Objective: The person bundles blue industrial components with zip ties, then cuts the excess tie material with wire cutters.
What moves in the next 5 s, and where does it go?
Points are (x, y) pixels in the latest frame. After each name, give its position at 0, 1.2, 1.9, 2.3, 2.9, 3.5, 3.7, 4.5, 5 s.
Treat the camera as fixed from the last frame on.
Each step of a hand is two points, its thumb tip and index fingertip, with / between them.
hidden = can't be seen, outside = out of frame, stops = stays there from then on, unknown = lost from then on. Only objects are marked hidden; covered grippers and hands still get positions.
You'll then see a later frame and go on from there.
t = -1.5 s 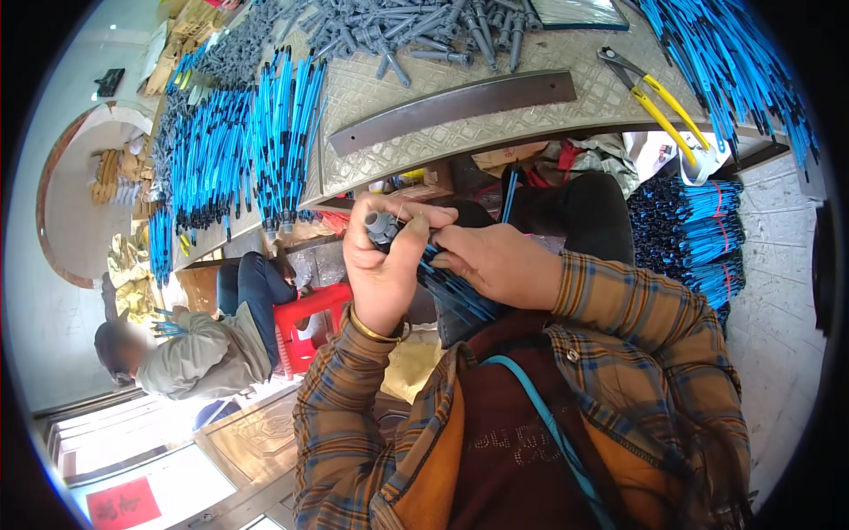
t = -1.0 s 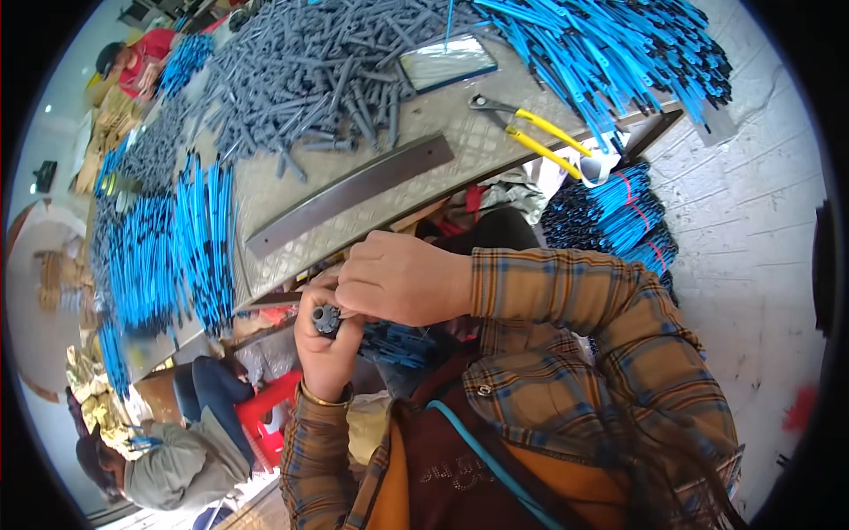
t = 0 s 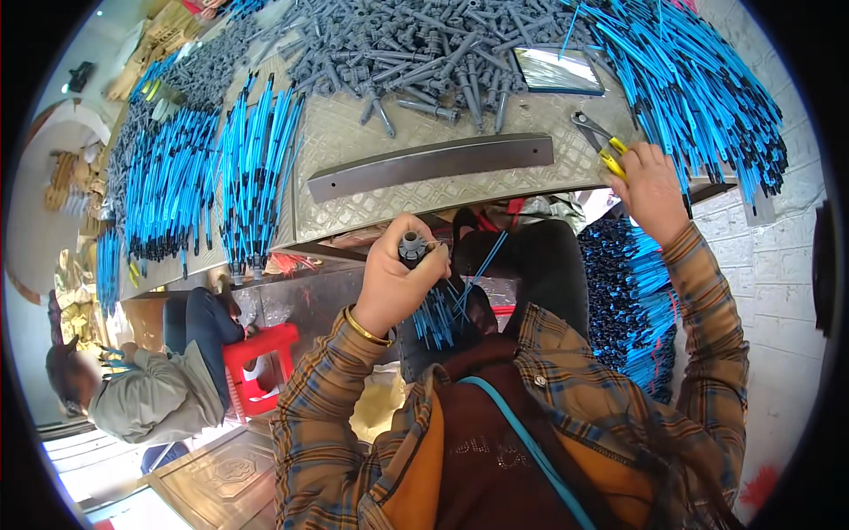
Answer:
bundle of blue ribs with gray hub: (430, 291) hidden (428, 304) (428, 305) (429, 297) (436, 296) (448, 298) (453, 303) (454, 313)
yellow-handled wire cutters: (608, 146) (497, 219) (494, 248) (483, 291) (495, 283) (494, 310) (499, 291) (522, 286) (525, 292)
right hand: (619, 174)/(628, 162) (539, 219)/(516, 198) (541, 260)/(537, 246) (524, 323)/(488, 304) (536, 317)/(504, 315) (528, 327)/(492, 333) (534, 326)/(503, 305) (555, 291)/(551, 308) (556, 302)/(549, 311)

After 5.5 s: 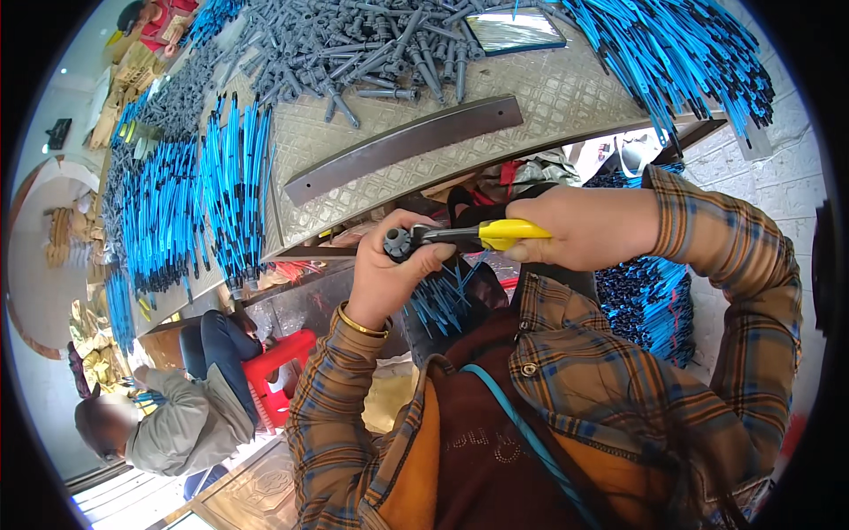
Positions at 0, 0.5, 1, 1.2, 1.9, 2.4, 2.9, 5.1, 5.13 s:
bundle of blue ribs with gray hub: (427, 281) (406, 285) (417, 293) (414, 297) (378, 314) (390, 314) (396, 324) (382, 361) (375, 368)
yellow-handled wire cutters: (480, 235) (475, 234) (472, 265) (469, 266) (436, 295) (441, 297) (455, 299) (462, 336) (453, 333)
left hand: (453, 259)/(438, 236) (421, 278)/(404, 219) (424, 280)/(418, 236) (419, 287)/(414, 240) (378, 317)/(364, 279) (395, 317)/(385, 286) (407, 331)/(402, 300) (415, 365)/(403, 323) (406, 365)/(393, 324)
right hand: (516, 259)/(519, 245) (508, 266)/(505, 253) (509, 292)/(500, 279) (507, 292)/(491, 274) (468, 322)/(448, 310) (479, 324)/(459, 311) (497, 322)/(478, 310) (505, 367)/(478, 361) (498, 365)/(469, 344)

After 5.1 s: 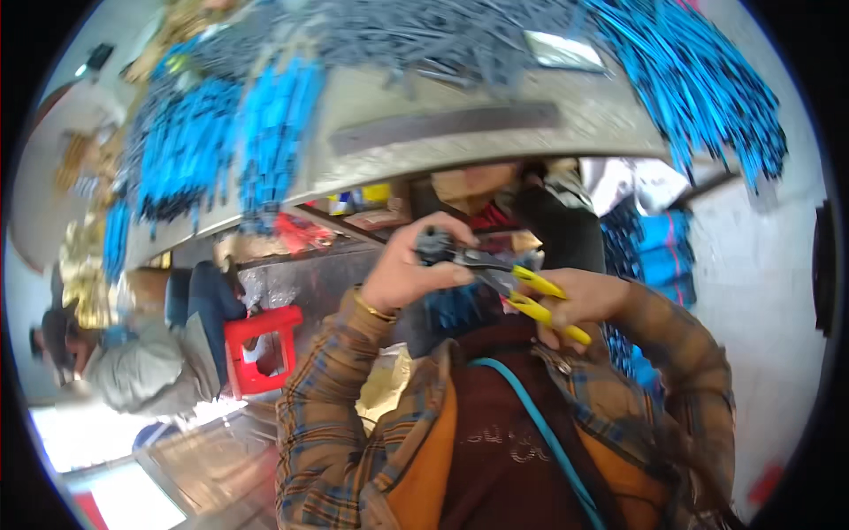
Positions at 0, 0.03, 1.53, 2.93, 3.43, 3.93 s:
bundle of blue ribs with gray hub: (446, 285) (435, 290) (456, 296) (460, 299) (457, 274) (459, 254)
yellow-handled wire cutters: (520, 289) (513, 284) (545, 264) (555, 286) (544, 269) (524, 267)
left hand: (479, 295)/(479, 255) (471, 293)/(469, 252) (498, 272)/(492, 239) (490, 287)/(493, 248) (498, 267)/(493, 240) (494, 269)/(497, 230)
right hand: (553, 325)/(524, 319) (547, 322)/(522, 300) (563, 287)/(540, 238) (563, 297)/(553, 298) (553, 297)/(531, 258) (541, 280)/(531, 304)

